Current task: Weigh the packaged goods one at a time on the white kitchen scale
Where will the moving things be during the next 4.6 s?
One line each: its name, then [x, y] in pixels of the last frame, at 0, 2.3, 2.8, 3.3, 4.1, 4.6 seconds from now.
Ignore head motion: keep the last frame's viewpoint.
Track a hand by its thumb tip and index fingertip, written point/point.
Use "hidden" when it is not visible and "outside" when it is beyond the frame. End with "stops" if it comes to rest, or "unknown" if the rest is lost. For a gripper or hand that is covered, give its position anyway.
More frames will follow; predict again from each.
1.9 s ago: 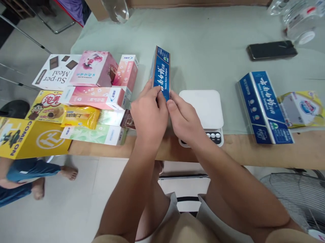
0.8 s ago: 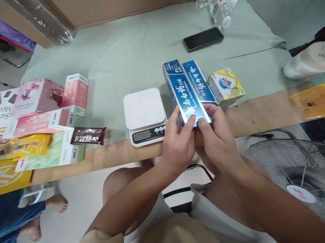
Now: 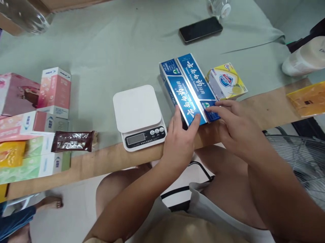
blue toothpaste box: [182, 93] [184, 100] [187, 98] [183, 105] stops
blue toothpaste box: [199, 86] [204, 98] [206, 96] [194, 103] stops
yellow and white soap box: [227, 82] hidden [231, 98] stops
dark brown snack bar packet: [73, 141] [73, 141] [73, 141] [73, 141] [75, 140] [131, 118]
left hand: [185, 130]/[198, 115] [210, 141]/[210, 125] [204, 134]/[209, 124] [119, 155]/[128, 152] outside/[13, 165] [114, 134]/[121, 127]

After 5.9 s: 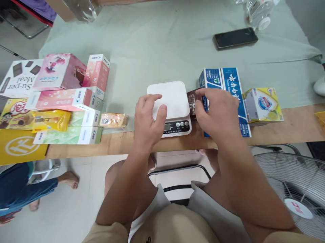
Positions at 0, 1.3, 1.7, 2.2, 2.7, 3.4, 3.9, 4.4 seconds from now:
dark brown snack bar packet: [195, 103] [188, 102] stops
clear-wrapped golden pastry: [113, 121] [138, 115] [154, 100] [173, 98] [164, 96] [194, 96] stops
right hand: [198, 102]/[192, 96] [126, 134]/[119, 124] [144, 114]/[137, 99] [169, 110]/[175, 87] [168, 115]/[162, 98] [186, 106]/[188, 97] [193, 109]/[185, 99] [179, 113]/[178, 101]

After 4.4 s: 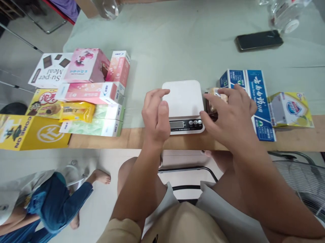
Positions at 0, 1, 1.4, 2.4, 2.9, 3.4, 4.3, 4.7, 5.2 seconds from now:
yellow plastic packet: [77, 111] [66, 121] [81, 119] [181, 106] [178, 109] [212, 89] [210, 93] [205, 98] [208, 99]
left hand: [163, 101]/[173, 93] [24, 128]/[40, 124] unknown
right hand: [203, 111]/[201, 99] [89, 126]/[77, 111] [95, 138]/[90, 114] [181, 116]/[184, 99] [184, 117]/[181, 101] [207, 97]/[207, 92] [211, 103]/[202, 99] [210, 109]/[202, 103] [208, 109]/[204, 97]

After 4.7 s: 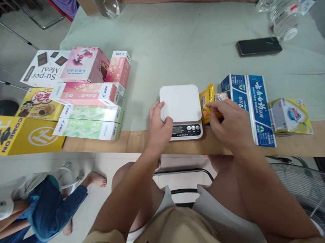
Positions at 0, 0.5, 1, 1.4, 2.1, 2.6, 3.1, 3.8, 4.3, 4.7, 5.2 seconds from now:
pink toothpaste box: [85, 93] [85, 93] [85, 93] [85, 96] [130, 103] [282, 76] [283, 96] [271, 103] [276, 110] [274, 111] [279, 115]
left hand: [167, 119]/[164, 103] [172, 115]/[164, 102] [122, 103]/[121, 95] [78, 106]/[79, 93] [129, 118]/[112, 102] [259, 147]/[264, 121] [254, 143]/[260, 133] [263, 145]/[255, 139] [265, 147]/[260, 131] [263, 146]/[261, 133] [273, 155]/[265, 133]
right hand: [212, 113]/[204, 107] [211, 113]/[206, 101] [178, 121]/[171, 114] [110, 110]/[99, 89] [156, 129]/[152, 111] [289, 109]/[314, 88] [284, 120]/[301, 111] [269, 131]/[280, 122] [273, 136]/[285, 136] [268, 135]/[287, 142] [306, 155]/[324, 156]

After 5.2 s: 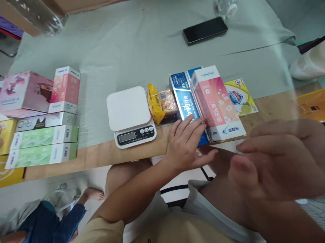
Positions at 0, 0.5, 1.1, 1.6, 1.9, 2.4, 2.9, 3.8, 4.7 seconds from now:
pink toothpaste box: [65, 90] [65, 90] [62, 94] [91, 91] [88, 90] [131, 107] [127, 105] [194, 107] [193, 107]
left hand: [215, 149]/[206, 126] [45, 136]/[60, 112] [34, 134]/[35, 113] [68, 127]/[76, 110] [50, 125]/[73, 112] [85, 148]/[121, 132] [125, 128]/[129, 122] [202, 139]/[188, 119] [207, 142]/[211, 130]
right hand: [218, 150]/[233, 148] [124, 166]/[118, 173] [65, 99]/[58, 78] [92, 101]/[86, 80] [77, 86]/[74, 69] [114, 88]/[115, 85] [133, 139]/[132, 121] [213, 135]/[203, 133] [234, 121]/[220, 119]

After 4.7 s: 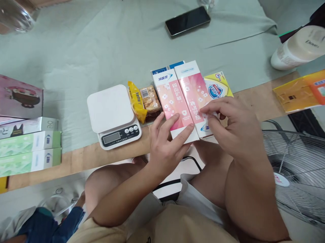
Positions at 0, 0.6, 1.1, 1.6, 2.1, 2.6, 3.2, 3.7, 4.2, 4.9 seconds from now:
yellow and white soap box: [217, 88] [217, 88] [217, 88] [217, 88] [217, 88] [217, 88] [217, 88] [217, 88] [217, 88] [220, 97]
pink toothpaste box: [197, 97] [200, 103] stops
pink toothpaste box: [174, 105] [178, 112] stops
light green toothpaste box: [25, 144] [25, 144] [8, 152] [73, 132] [76, 131] [121, 103] [121, 104] [92, 70] [322, 71] [224, 91]
left hand: [190, 138]/[192, 126] [159, 166]/[148, 129] outside/[5, 150] unknown
right hand: [212, 116]/[199, 115] [200, 130]/[188, 116] [51, 176]/[46, 175] [75, 155]/[65, 147] [63, 172]/[53, 172] [106, 135]/[112, 127] [111, 142]/[106, 123] [107, 153]/[89, 138] unknown

